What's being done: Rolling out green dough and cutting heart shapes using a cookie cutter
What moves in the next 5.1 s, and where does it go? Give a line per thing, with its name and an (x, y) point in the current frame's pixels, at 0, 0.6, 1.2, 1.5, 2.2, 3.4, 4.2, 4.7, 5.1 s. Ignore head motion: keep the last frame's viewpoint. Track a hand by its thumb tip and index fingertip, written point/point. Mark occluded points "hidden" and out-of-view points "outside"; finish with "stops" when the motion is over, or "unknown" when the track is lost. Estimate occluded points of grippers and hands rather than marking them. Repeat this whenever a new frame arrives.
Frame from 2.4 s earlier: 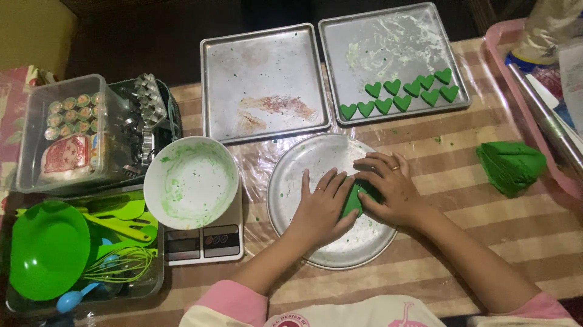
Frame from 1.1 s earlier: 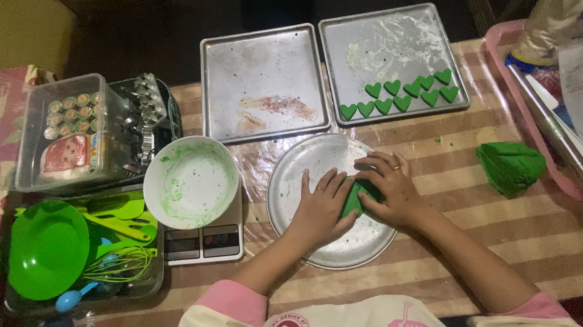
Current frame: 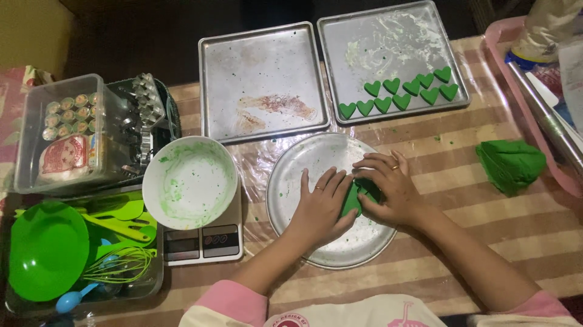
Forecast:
left hand: (356, 212)/(351, 176) (357, 211)/(351, 176) (359, 211)/(352, 175) (359, 205)/(352, 172) (348, 192)/(349, 184) (356, 201)/(355, 188) (342, 190)/(345, 174) stops
right hand: (357, 197)/(354, 178) (356, 191)/(358, 179) (357, 192)/(358, 178) (358, 198)/(359, 188) (354, 196)/(355, 183) (352, 203)/(352, 185) (362, 192)/(360, 168) (358, 197)/(355, 173) (352, 209)/(348, 180)

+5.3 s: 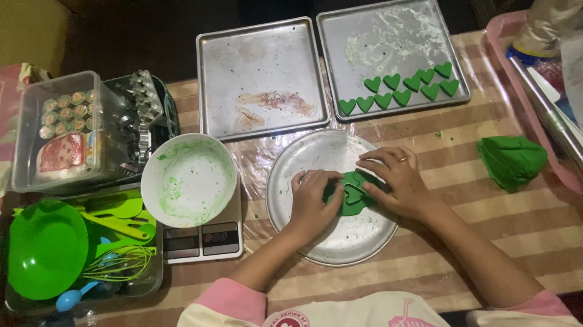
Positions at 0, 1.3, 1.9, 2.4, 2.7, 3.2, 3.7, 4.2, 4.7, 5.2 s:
green dough heart: hidden hidden hidden hidden hidden hidden hidden (368, 186) (357, 193) (359, 188)
left hand: (342, 188)/(343, 177) (348, 194)/(347, 191) (348, 195)/(347, 189) (348, 194)/(348, 188) (348, 194)/(347, 188) (348, 194)/(346, 187) (348, 193)/(346, 186) (348, 193)/(347, 186) (362, 206)/(354, 193) (355, 196)/(352, 188)
right hand: (362, 185)/(357, 166) (364, 180)/(359, 172) (363, 181)/(356, 173) (363, 182)/(355, 174) (365, 180)/(355, 168) (364, 182)/(354, 168) (362, 184)/(360, 175) (370, 188)/(364, 182) (359, 198)/(356, 188) (363, 193)/(361, 172)

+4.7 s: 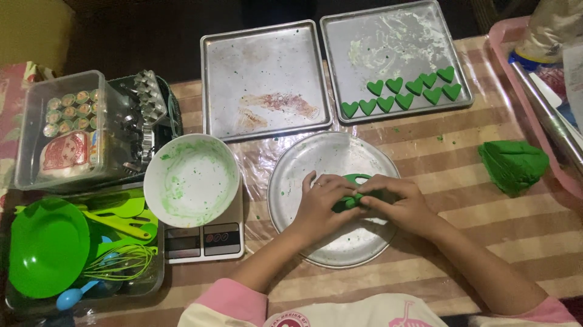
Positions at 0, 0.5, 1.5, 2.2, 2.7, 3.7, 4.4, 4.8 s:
green dough heart: (359, 196) (361, 191) (358, 191) (359, 192) (386, 162) (355, 92) stops
left hand: (364, 209)/(356, 196) (358, 199)/(354, 191) (356, 197)/(352, 190) (357, 199)/(352, 192) (349, 190)/(351, 184) (337, 185)/(345, 178) stops
right hand: (361, 201)/(358, 191) (365, 196)/(364, 175) (358, 205)/(358, 195) (359, 199)/(358, 192) (380, 168)/(383, 156) (367, 80)/(365, 75) (353, 94)/(354, 83) (350, 97)/(353, 84)

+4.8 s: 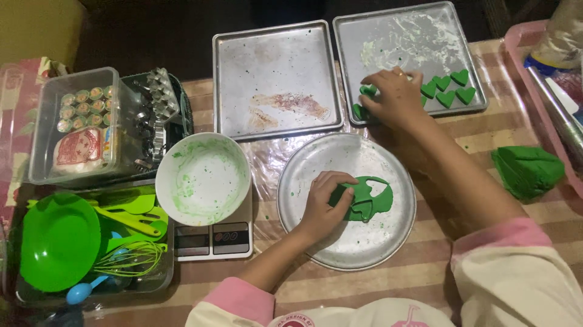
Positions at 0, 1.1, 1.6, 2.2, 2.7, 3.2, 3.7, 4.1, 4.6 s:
heart-shaped metal cookie cutter: (363, 211) (379, 201) (366, 208) (370, 207) (371, 206) (370, 207) (369, 207) stops
left hand: (349, 188)/(357, 183) (352, 191)/(357, 187) (345, 188)/(353, 186) (368, 218)/(364, 198) (369, 216)/(366, 195) (370, 217)/(367, 191) (370, 217)/(363, 196) stops
right hand: (361, 99)/(364, 86) (386, 219)/(382, 195) (375, 220)/(372, 199) (420, 193)/(399, 192) (414, 202)/(386, 193) (393, 208)/(383, 195) (392, 204)/(382, 203) (397, 199)/(382, 204) (382, 198)/(371, 203)

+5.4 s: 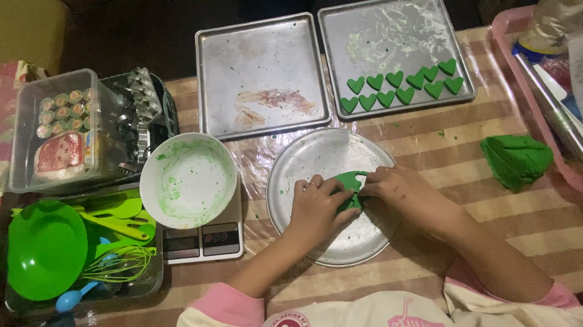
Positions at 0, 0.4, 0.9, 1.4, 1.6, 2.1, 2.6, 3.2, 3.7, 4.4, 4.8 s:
left hand: (358, 210)/(353, 193) (357, 211)/(352, 193) (356, 211)/(350, 194) (353, 218)/(351, 192) (369, 234)/(367, 199) (368, 233)/(364, 200) (369, 235)/(365, 200) (367, 234)/(366, 199) (365, 234)/(365, 200) (365, 236)/(362, 200) (365, 244)/(357, 205)
right hand: (375, 189)/(363, 203) (371, 190)/(363, 201) (372, 189)/(360, 200) (370, 196)/(376, 190) (373, 198)/(398, 196) (368, 198)/(394, 192) (365, 193)/(390, 193) stops

